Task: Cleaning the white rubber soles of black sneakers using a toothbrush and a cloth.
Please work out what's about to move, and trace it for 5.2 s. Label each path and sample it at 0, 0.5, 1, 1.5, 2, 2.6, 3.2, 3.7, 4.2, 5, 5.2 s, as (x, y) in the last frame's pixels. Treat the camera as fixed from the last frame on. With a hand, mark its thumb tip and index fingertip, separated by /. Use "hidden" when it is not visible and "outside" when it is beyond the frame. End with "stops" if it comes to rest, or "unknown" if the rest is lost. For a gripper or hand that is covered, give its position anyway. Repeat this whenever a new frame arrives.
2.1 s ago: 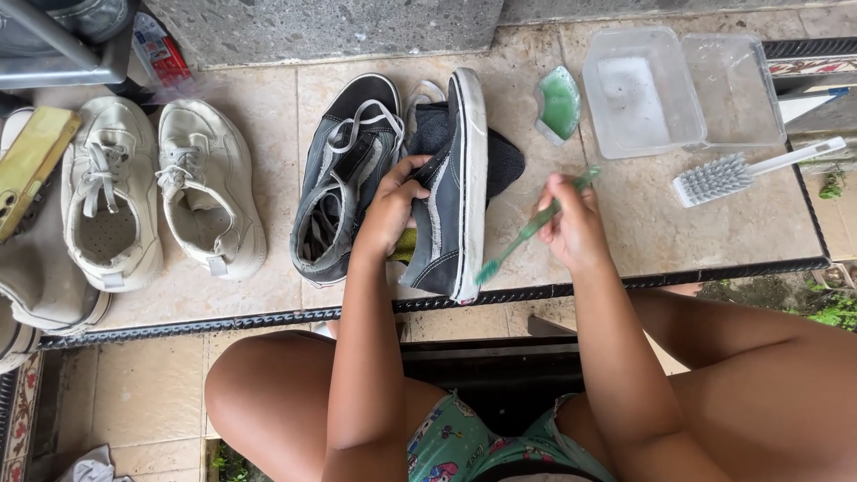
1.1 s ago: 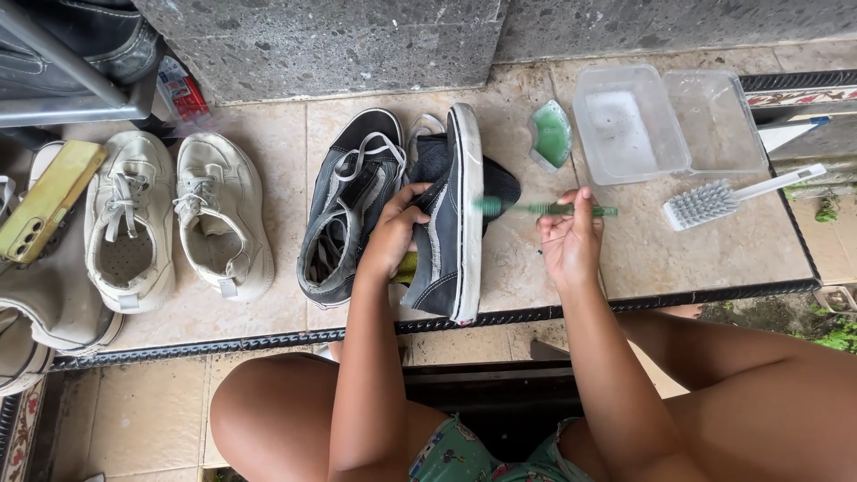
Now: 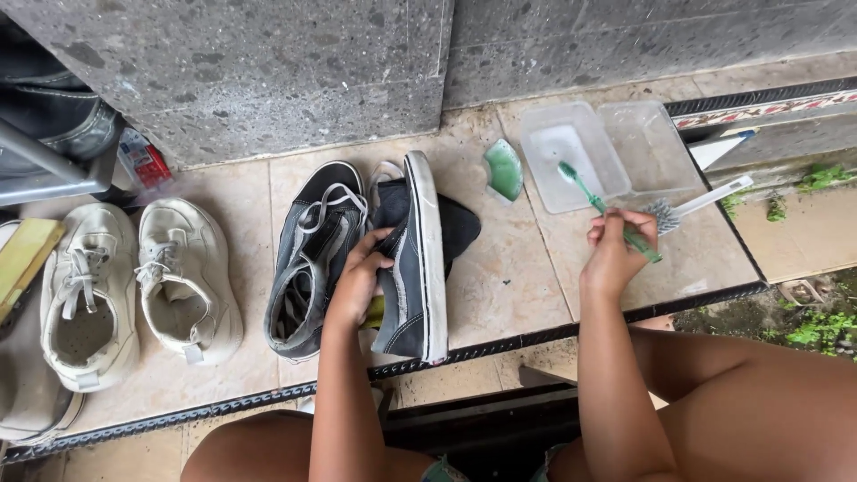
green toothbrush: (608, 213) (614, 203) (558, 211) (580, 197) (590, 196) (633, 190) (505, 169) (494, 150) (492, 166) stops
right hand: (612, 210)/(621, 211) (615, 201)/(628, 199) (559, 210)/(567, 212) (580, 206)/(589, 203) (592, 199)/(593, 195) (638, 195)/(639, 196) (541, 153)/(526, 159) (520, 131)/(513, 141) (515, 140)/(510, 150) (509, 134)/(503, 148) (510, 131)/(505, 146)

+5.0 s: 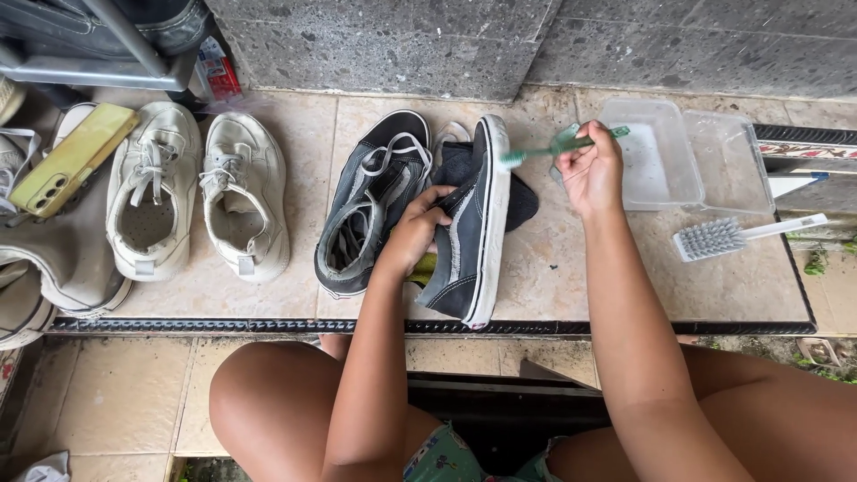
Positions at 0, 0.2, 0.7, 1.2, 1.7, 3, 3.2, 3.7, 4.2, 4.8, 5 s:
green toothbrush: (564, 146) (565, 145) (564, 141) (572, 130) (564, 127) (557, 142) (562, 169) (561, 225) (617, 214) (691, 228) (718, 222)
right hand: (594, 119)/(583, 133) (596, 117)/(586, 131) (599, 125)/(586, 134) (609, 120)/(589, 129) (599, 111)/(581, 121) (593, 128)/(574, 138) (604, 153)/(584, 161) (600, 212)/(582, 217) (645, 219)/(646, 219) (696, 234)/(704, 243) (727, 237)/(731, 245)

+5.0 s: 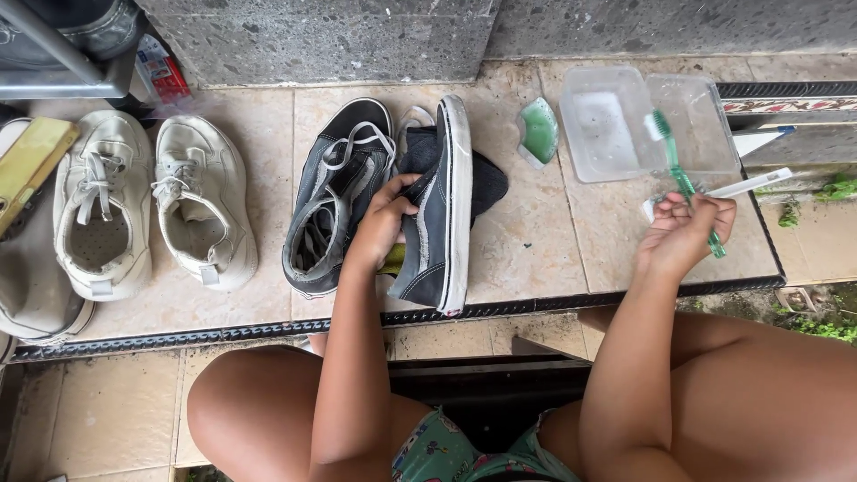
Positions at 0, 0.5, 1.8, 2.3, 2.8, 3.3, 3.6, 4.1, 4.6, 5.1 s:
green toothbrush: (687, 185) (636, 172) (534, 205) (533, 203) (516, 223) (512, 222) (519, 218) (519, 224) (524, 193) (529, 206)
right hand: (696, 198)/(701, 206) (647, 180)/(659, 186) (563, 189)/(554, 195) (564, 188)/(549, 196) (541, 193)/(525, 206) (536, 196)/(523, 209) (542, 191)/(528, 203) (541, 197)/(528, 211) (556, 187)/(544, 190) (557, 190)/(550, 197)

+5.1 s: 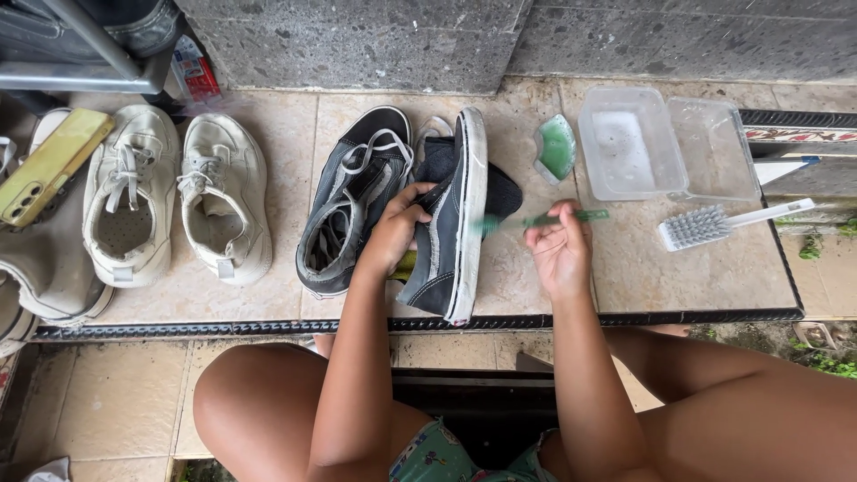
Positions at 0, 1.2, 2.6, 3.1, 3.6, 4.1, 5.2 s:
black sneaker without laces: (453, 220) (453, 221) (460, 204) (432, 169) (418, 172) (444, 209) (463, 246)
green toothbrush: (541, 221) (659, 159) (551, 188) (536, 196) (549, 227) stops
yellow and dark gray cloth: (498, 193) (498, 193) (498, 193) (498, 193) (484, 188) (533, 148) (515, 140)
left hand: (421, 219)/(434, 192) (425, 218)/(441, 189) (424, 210)/(435, 169) (395, 184)/(381, 138) (378, 180)/(371, 138) (407, 215)/(426, 161) (432, 219)/(458, 184)
right hand: (570, 207)/(562, 213) (659, 156)/(655, 163) (563, 218)/(539, 207) (559, 232)/(531, 218) (494, 214)/(517, 202) (557, 133)/(545, 114) (551, 169)/(555, 156)

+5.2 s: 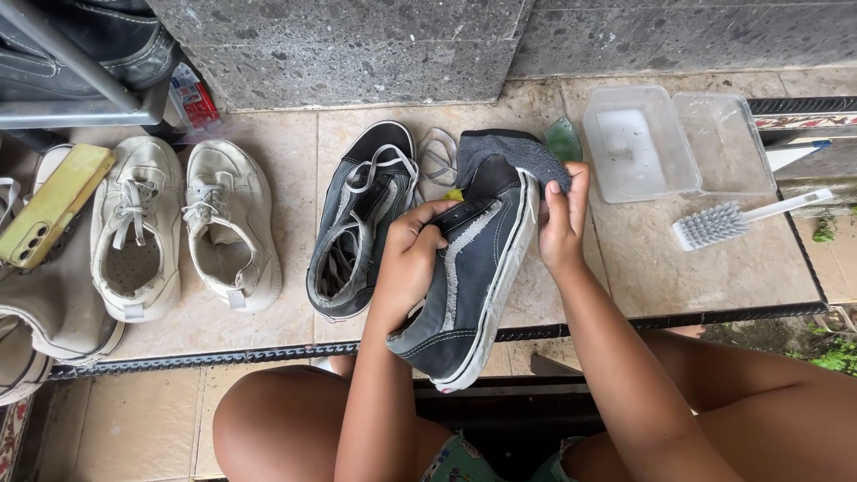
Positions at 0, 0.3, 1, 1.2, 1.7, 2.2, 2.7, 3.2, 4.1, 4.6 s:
black sneaker without laces: (469, 268) (463, 273) (437, 247) (458, 253) (437, 207) (440, 203) (405, 202) (403, 198) (430, 217) (431, 205)
yellow and dark gray cloth: (516, 155) (520, 164) (554, 166) (543, 175) (499, 214) (498, 213) (510, 222) (480, 239) (471, 226) (477, 288)
left hand: (436, 242)/(461, 205) (430, 237)/(456, 201) (399, 252)/(425, 202) (425, 250)/(452, 206) (408, 213)/(410, 164) (414, 219)/(404, 163) (365, 212)/(343, 164) (362, 216)/(341, 162) (398, 214)/(394, 164) (408, 218)/(410, 182)
right hand: (554, 181)/(558, 169) (570, 176)/(566, 167) (619, 138)/(578, 129) (552, 141)/(539, 114) (534, 210)/(492, 201) (521, 233)/(507, 201) (568, 208)/(538, 189) (483, 247)/(501, 222) (494, 248)/(499, 248) (497, 357)/(496, 357)

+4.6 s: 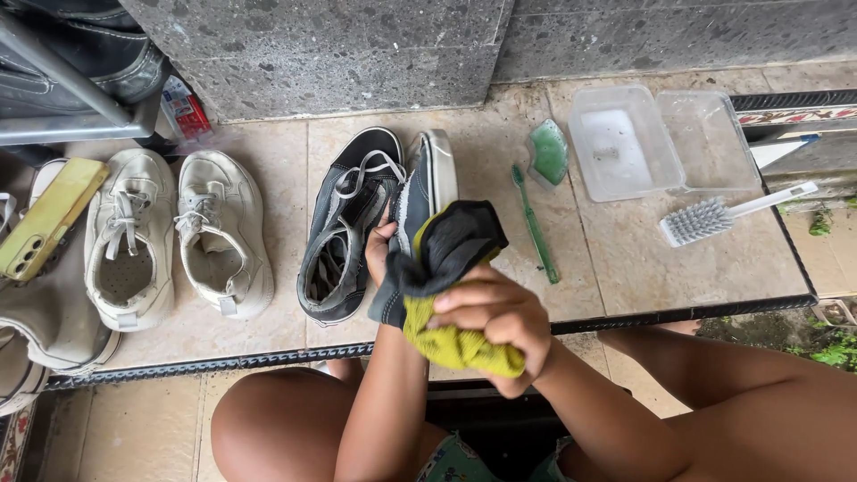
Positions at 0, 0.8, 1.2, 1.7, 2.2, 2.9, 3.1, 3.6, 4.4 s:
black sneaker without laces: (422, 208) (413, 208) (458, 196) (460, 205) (409, 198) (382, 187) (380, 187) (368, 190) (368, 191)
yellow and dark gray cloth: (458, 288) (541, 248) (535, 241) (553, 233) (489, 246) (459, 229) (463, 229) (473, 227) (470, 223)
left hand: (399, 221)/(400, 185) (386, 208)/(385, 191) (397, 208)/(420, 183) (464, 228)/(408, 196) (395, 198)/(351, 181) (324, 197)/(306, 185) (324, 199)/(302, 186) (296, 209)/(278, 194) (305, 210)/(282, 195)
right hand: (482, 356)/(482, 356) (591, 202)/(566, 199) (582, 234)/(582, 211) (559, 279)/(600, 266) (496, 253)/(509, 249) (459, 230)/(468, 251) (471, 226)/(475, 244) (484, 224)/(489, 224) (471, 212)/(473, 193)

